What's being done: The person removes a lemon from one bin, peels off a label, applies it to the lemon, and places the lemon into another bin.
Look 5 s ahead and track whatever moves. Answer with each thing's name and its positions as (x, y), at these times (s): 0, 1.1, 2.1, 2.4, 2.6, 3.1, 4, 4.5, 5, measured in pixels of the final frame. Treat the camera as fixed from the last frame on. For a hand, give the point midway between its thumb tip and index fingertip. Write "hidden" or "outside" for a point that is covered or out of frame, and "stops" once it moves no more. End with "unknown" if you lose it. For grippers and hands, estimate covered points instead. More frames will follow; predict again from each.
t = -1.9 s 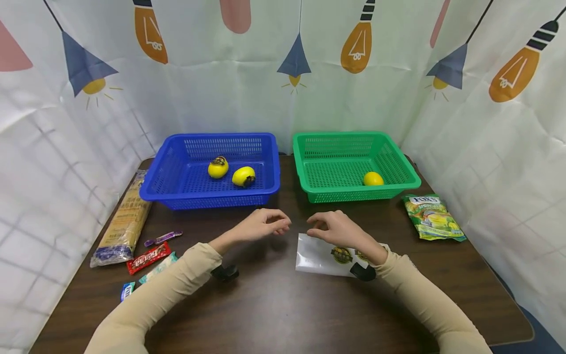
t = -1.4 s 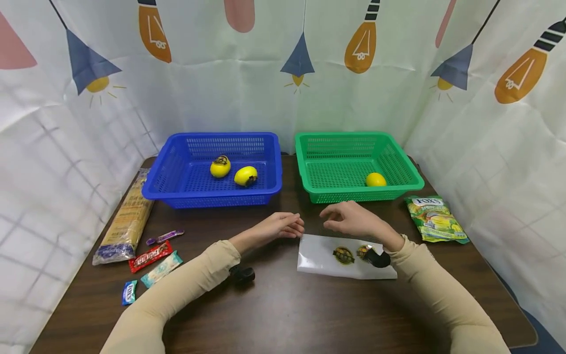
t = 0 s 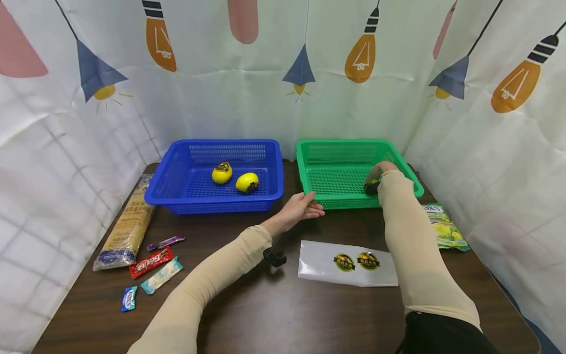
yellow lemon: hidden (342, 158) (308, 231) (307, 232) (307, 233) (308, 234) (310, 229) (308, 227) (308, 223)
black and gold sticker label: (344, 263) (344, 263) (344, 263) (344, 263) (344, 262) (345, 265) (327, 237) (312, 227) (312, 223)
left hand: (308, 198) (307, 200) (300, 220) (298, 223) (298, 223) (299, 225) (301, 219) (298, 216) (299, 212)
right hand: (366, 177) (330, 150) (304, 226) (327, 252) (333, 262) (337, 266) (314, 236) (301, 225) (301, 223)

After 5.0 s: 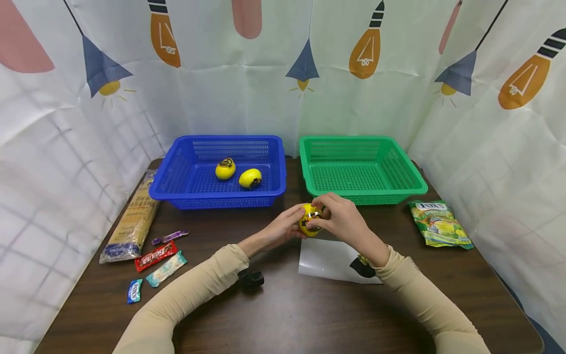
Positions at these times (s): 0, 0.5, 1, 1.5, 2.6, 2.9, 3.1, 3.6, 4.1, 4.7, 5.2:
yellow lemon: (309, 219) (310, 223) (310, 221) (311, 219) (308, 223) (306, 223) (305, 223) (304, 224) (295, 213) (251, 147) (216, 137)
black and gold sticker label: (312, 219) (311, 225) (310, 222) (311, 221) (308, 226) (307, 225) (306, 225) (303, 224) (294, 212) (248, 145) (214, 131)
left hand: (300, 208) (306, 216) (306, 212) (305, 207) (309, 229) (307, 228) (306, 228) (303, 226) (290, 213) (243, 142) (206, 134)
right hand: (301, 219) (302, 220) (301, 214) (305, 212) (299, 213) (298, 212) (297, 213) (300, 208) (303, 198) (282, 180) (268, 188)

